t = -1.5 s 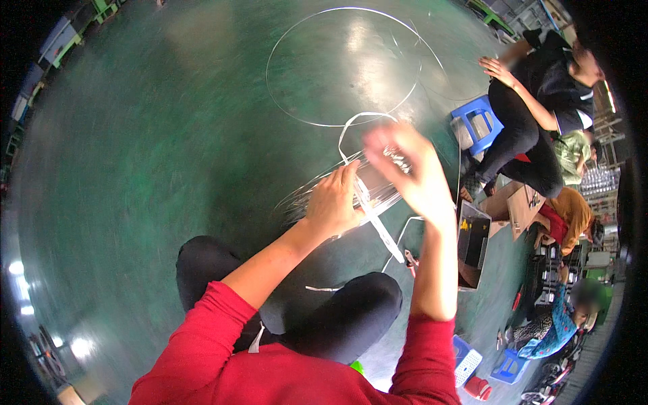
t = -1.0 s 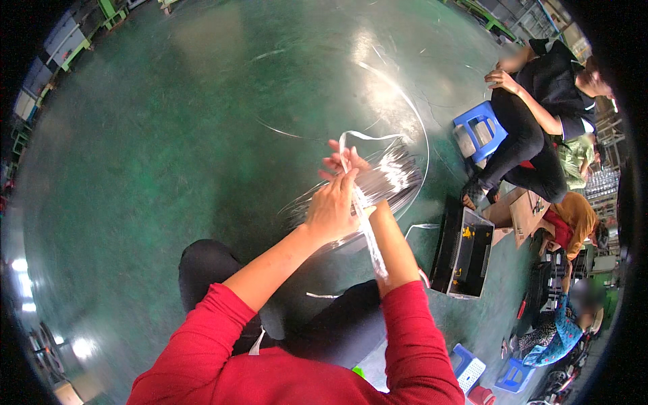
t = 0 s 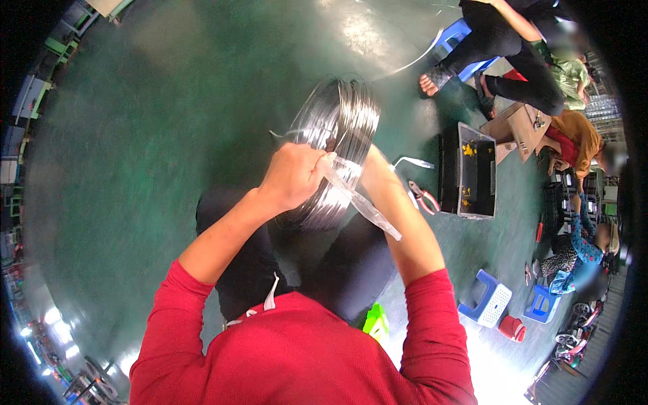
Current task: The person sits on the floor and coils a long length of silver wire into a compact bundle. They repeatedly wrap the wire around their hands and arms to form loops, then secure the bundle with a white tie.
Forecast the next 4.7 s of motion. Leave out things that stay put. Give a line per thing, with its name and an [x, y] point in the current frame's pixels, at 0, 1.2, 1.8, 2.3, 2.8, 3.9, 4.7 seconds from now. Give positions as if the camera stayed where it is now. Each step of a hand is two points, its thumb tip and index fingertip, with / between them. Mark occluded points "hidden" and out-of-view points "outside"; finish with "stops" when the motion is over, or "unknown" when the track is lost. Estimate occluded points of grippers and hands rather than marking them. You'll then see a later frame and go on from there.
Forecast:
silver wire coil: [332, 147] [339, 142] [337, 131] [342, 134] [337, 148] [347, 139] [349, 137]
white plastic tie strip: [346, 182] [358, 168] [342, 173] [348, 177] [344, 173] [354, 165] [349, 171]
left hand: [328, 160]/[321, 165] [339, 173]/[344, 171] [354, 166]/[355, 170] [345, 166]/[340, 167] [307, 186]/[297, 183] [346, 178]/[344, 172] [342, 166]/[346, 159]
right hand: [341, 125]/[328, 130] [378, 195]/[371, 190] [356, 191]/[362, 195] [341, 158]/[344, 179] [382, 170]/[371, 171] [363, 168]/[367, 156] [358, 170]/[352, 161]

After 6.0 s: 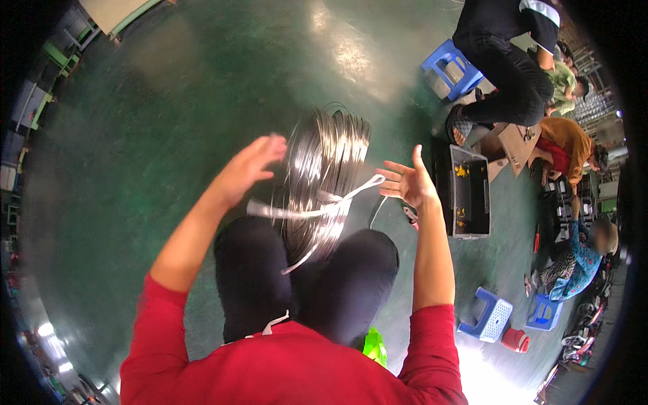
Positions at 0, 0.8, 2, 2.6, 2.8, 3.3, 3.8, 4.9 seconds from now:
silver wire coil: [324, 177] [304, 207] [294, 201] [302, 185] [314, 187] [328, 202] [313, 189] [342, 192]
left hand: [285, 149]/[293, 151] [242, 152]/[290, 184] [293, 209]/[309, 205] [303, 186]/[312, 187] [311, 216]/[320, 204] [299, 235]/[309, 206] [311, 220]/[278, 181] [324, 215]/[309, 178]
right hand: [416, 143]/[383, 164] [321, 190]/[304, 191] [298, 176]/[291, 178] [294, 149]/[301, 158] [341, 133]/[296, 148] [325, 165]/[307, 162] [301, 179]/[286, 174] [363, 192]/[341, 186]

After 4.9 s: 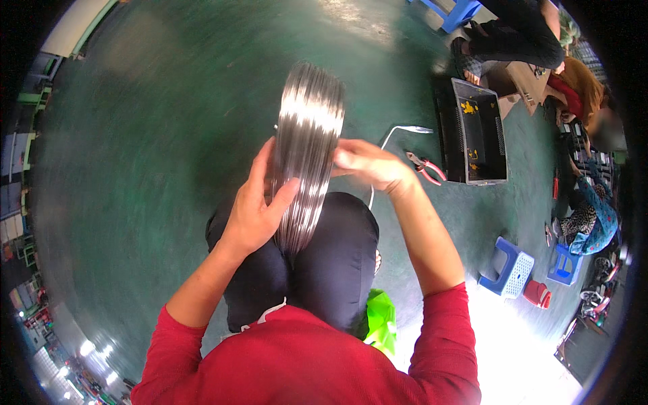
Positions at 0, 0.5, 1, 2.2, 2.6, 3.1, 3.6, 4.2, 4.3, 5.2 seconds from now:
silver wire coil: [306, 154] [306, 148] [299, 178] stops
white plastic tie strip: [388, 140] [362, 148] [265, 127] [313, 125] [325, 123] [339, 122] [299, 125] [341, 98] [370, 105] [342, 118]
left hand: [292, 184]/[270, 142] [265, 138]/[286, 153] [223, 103]/[243, 102] [277, 121]/[286, 134] [333, 137]/[342, 147] [312, 101]/[319, 103] [229, 100]/[224, 136] [338, 81]/[329, 95] [367, 115]/[348, 117] [334, 108]/[340, 99]
right hand: [339, 147]/[318, 142] [349, 163]/[353, 165] [360, 149]/[361, 150] [380, 149]/[381, 160] [345, 144]/[340, 156] [376, 132]/[385, 139] [380, 112]/[383, 129] [399, 118]/[409, 142] [385, 102]/[400, 119] [353, 78]/[336, 112]

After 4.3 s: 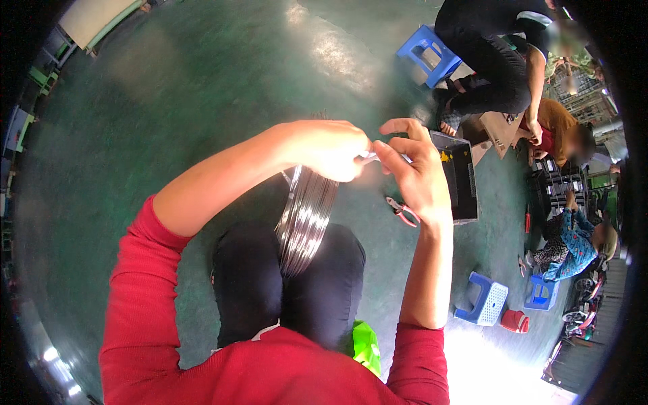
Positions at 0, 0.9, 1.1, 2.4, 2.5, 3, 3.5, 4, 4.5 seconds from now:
white plastic tie strip: [369, 155] [389, 199] [384, 209] [341, 193] [337, 193] [320, 165] [334, 185] [375, 179] [394, 198]
left hand: [365, 162]/[349, 163] [340, 155]/[347, 148] [333, 160]/[336, 156] [329, 194]/[327, 199] [322, 203]/[321, 207] [289, 165]/[306, 154] [316, 181]/[322, 177] [330, 149]/[329, 152] [343, 160]/[339, 161]
right hand: [381, 153]/[389, 166] [356, 133]/[337, 158] [347, 134]/[338, 137] [348, 100]/[340, 110] [349, 104]/[341, 115] [337, 107]/[339, 121] [339, 107]/[338, 123] [383, 133]/[367, 133] [351, 137]/[352, 136]

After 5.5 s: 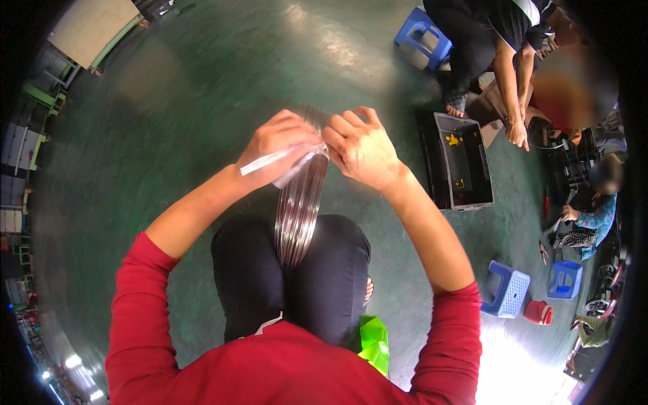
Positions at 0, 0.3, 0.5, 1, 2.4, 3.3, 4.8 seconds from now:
silver wire coil: [302, 197] [302, 197] [307, 188] [361, 156] [358, 126] stops
white plastic tie strip: [316, 151] [316, 154] [317, 135] stops
light blue plastic stool: [504, 291] [504, 291] [504, 291] [504, 291] [504, 291] [504, 291] [469, 309]
left hand: [310, 146]/[316, 140] [290, 171]/[296, 158] [293, 181]/[276, 151] [259, 206]/[263, 195] [300, 230]/[307, 226] [465, 236]/[463, 232] [475, 310]/[483, 309]
right hand: [333, 147]/[336, 141] [343, 146]/[346, 140] [340, 131]/[331, 153] [365, 112]/[364, 112] [335, 273]/[351, 254] [375, 367]/[368, 368] [436, 381]/[427, 386]

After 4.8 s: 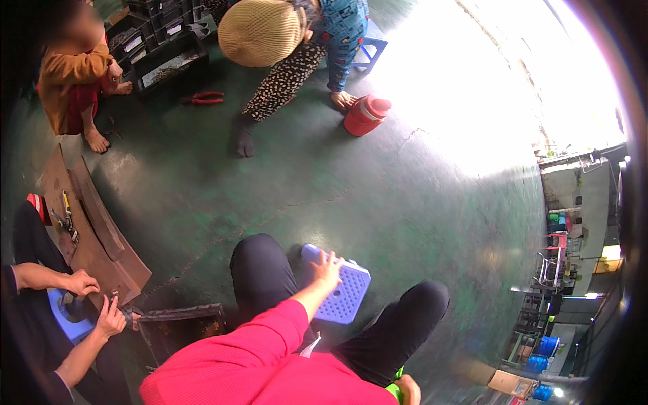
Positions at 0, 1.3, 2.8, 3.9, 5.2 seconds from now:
red-handled pliers: [238, 370] [238, 370] [239, 369] [286, 356] [285, 205]
light blue plastic stool: [337, 286] hidden [312, 302] [312, 302] hidden
left hand: [339, 281]/[340, 258] [357, 199]/[343, 189] [248, 356]/[247, 358] [298, 342]/[291, 347] [282, 214]/[263, 205]
right hand: [391, 382]/[394, 380] [393, 216]/[392, 204] [341, 152]/[332, 146] [323, 174]/[311, 166] [370, 125]/[373, 98]

